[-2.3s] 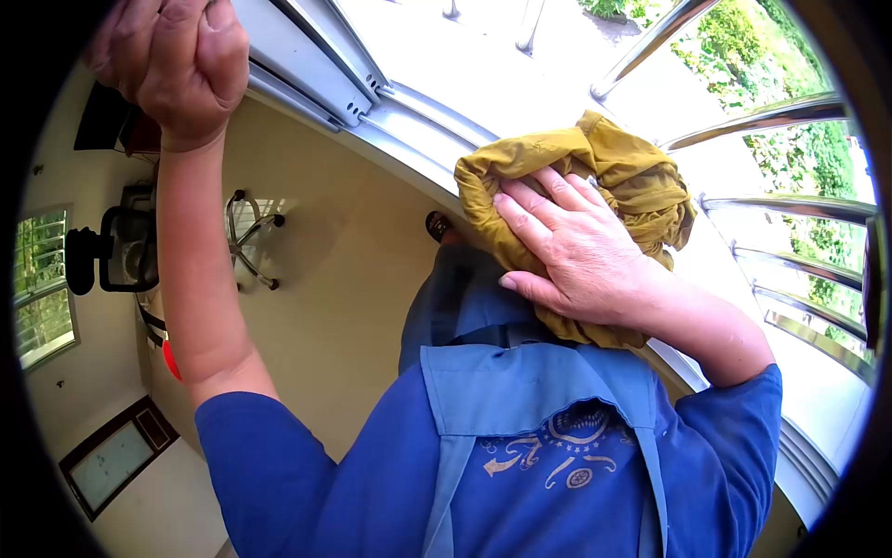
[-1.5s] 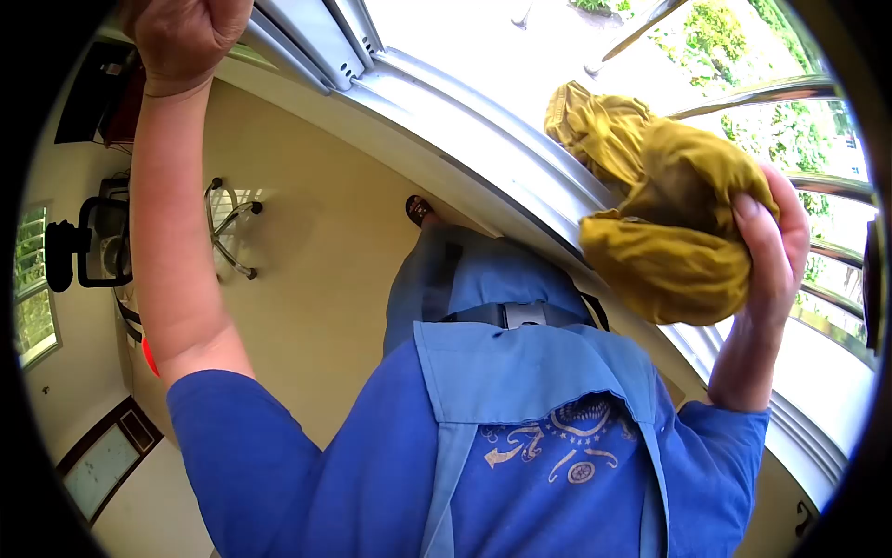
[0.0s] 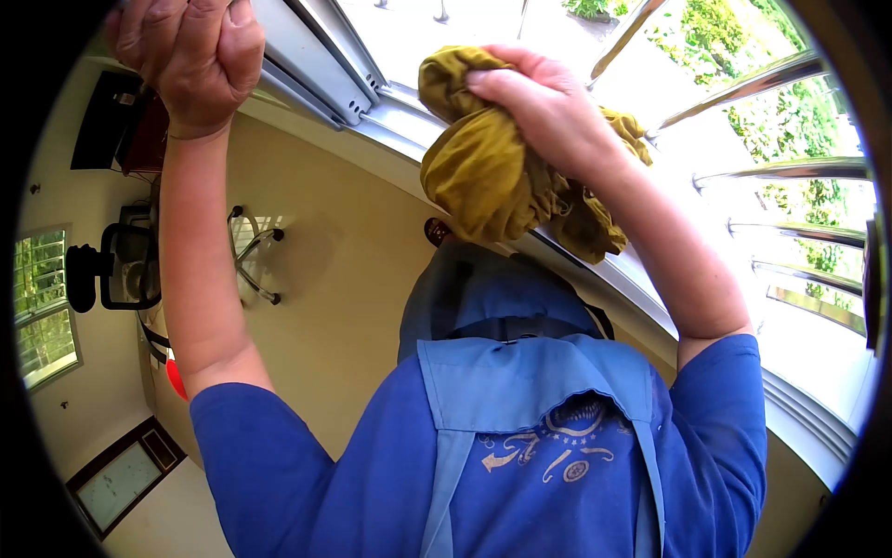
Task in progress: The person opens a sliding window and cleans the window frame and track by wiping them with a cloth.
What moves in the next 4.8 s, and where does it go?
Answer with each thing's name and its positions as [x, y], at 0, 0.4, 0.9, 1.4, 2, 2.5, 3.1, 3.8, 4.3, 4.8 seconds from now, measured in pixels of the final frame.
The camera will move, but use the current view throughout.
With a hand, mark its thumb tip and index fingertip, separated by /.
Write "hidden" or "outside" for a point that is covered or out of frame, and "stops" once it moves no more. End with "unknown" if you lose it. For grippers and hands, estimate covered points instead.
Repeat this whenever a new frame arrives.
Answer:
mustard yellow cloth: [509, 160] [656, 245] [639, 210] [575, 169] [556, 158] [563, 160] [563, 160] [563, 160] [563, 160] [543, 169]
left hand: [218, 11]/outside [185, 3]/outside [179, 8]/outside [192, 10]/outside [205, 30]/outside [204, 19]/outside [204, 20]/outside [219, 14]/outside [213, 13]/outside [213, 21]/outside
right hand: [476, 80]/[453, 75] [706, 315]/[687, 264] [608, 294]/[586, 255] [420, 175]/[395, 145] [430, 148]/[416, 121] [393, 180]/[372, 121] [378, 190]/[374, 117] [370, 184]/[377, 126] [444, 75]/[458, 79] [482, 217]/[468, 152]

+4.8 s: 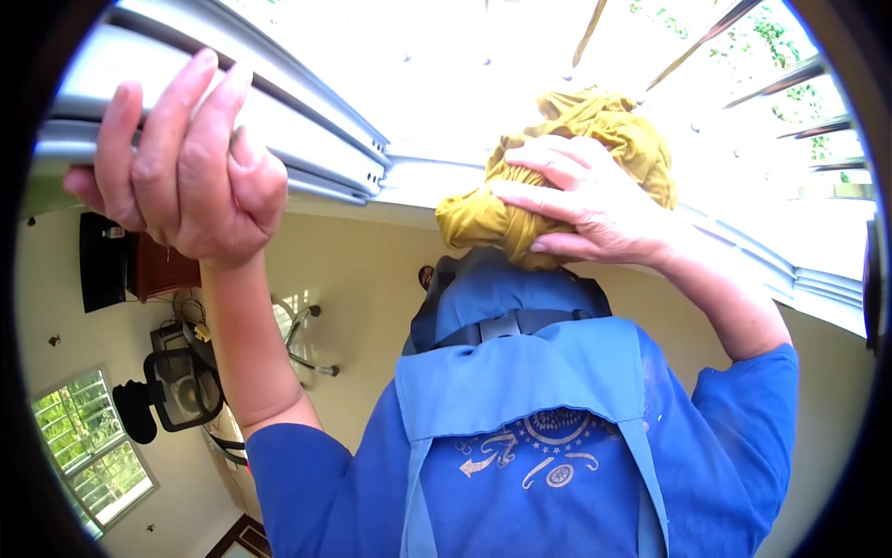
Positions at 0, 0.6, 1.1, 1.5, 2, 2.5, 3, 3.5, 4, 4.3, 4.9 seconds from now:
mustard yellow cloth: [564, 174] [461, 86] [722, 108] [802, 312] [729, 279] [509, 248] [626, 291] [661, 282] [732, 323] [755, 345] [722, 331]
left hand: [209, 148]/[243, 72] [217, 128]/[238, 62] [635, 169]/[604, 83] [704, 250]/[714, 246] [639, 265]/[638, 217] [450, 191]/[430, 181] [666, 219]/[668, 203] [645, 243]/[657, 201] [753, 267]/[763, 255] [791, 288]/[793, 283] [732, 270]/[737, 254]
right hand: [533, 243]/[500, 188] [479, 51]/outside unknown

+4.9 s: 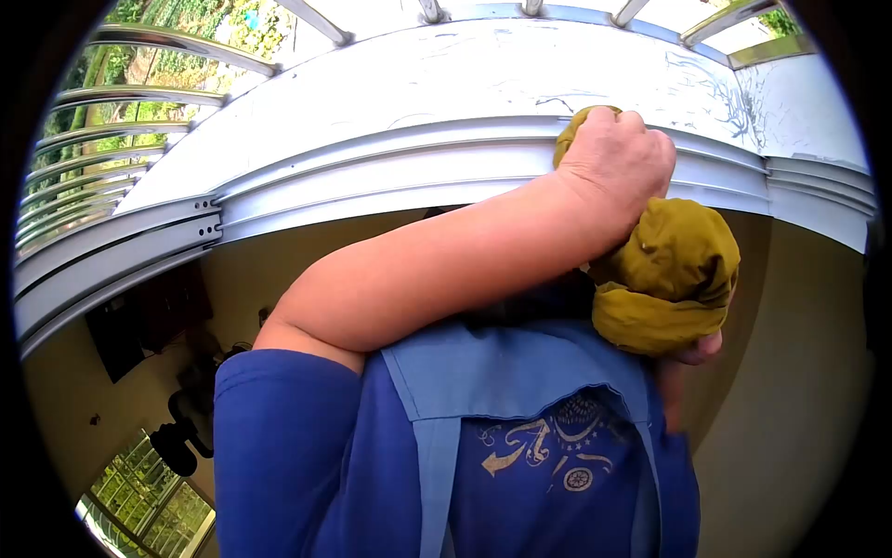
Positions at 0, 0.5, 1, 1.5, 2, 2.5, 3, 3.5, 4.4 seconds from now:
mustard yellow cloth: [655, 265] [307, 284] [420, 326] [682, 270] [718, 294] [584, 270] [349, 281] [646, 286] [703, 282]
left hand: [637, 181]/[641, 157] [235, 202]/[236, 191] [429, 313]/[442, 302] [644, 176]/[668, 155] [757, 209]/[752, 199] [485, 183]/[507, 149] [228, 221]/[227, 201] [550, 70]/[581, 75] [711, 228]/[728, 199]
right hand: [722, 313]/[709, 245] [308, 308]/[292, 274] [464, 356]/[460, 200] [719, 320]/[708, 250] [752, 322]/[753, 267] [654, 300]/[622, 231] [385, 304]/[338, 276] [681, 338]/[673, 285] [745, 322]/[746, 275]

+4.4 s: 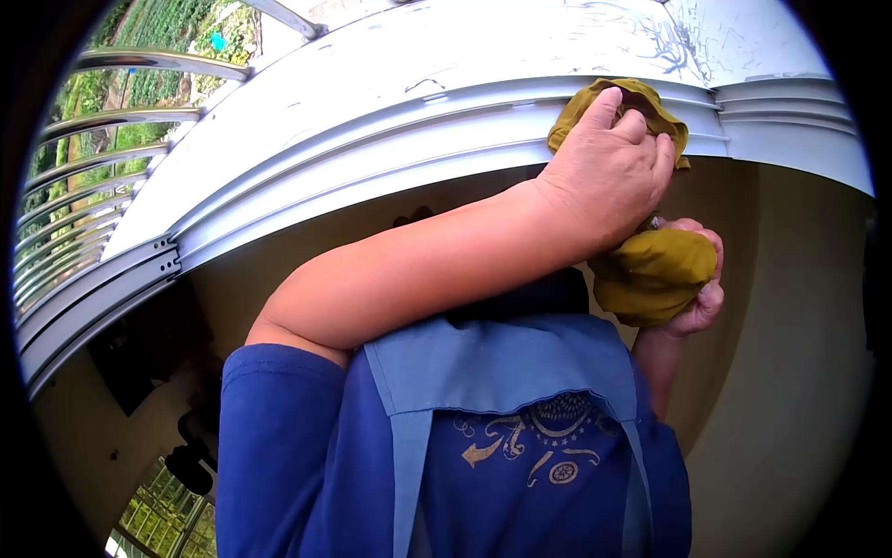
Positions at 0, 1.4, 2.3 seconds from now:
mustard yellow cloth: [641, 244] [433, 259] [247, 290]
left hand: [640, 180]/[658, 141] [449, 172]/[449, 161] [184, 248]/[175, 239]
right hand: [706, 286]/[699, 230] [536, 281]/[468, 225] [264, 287]/[229, 270]

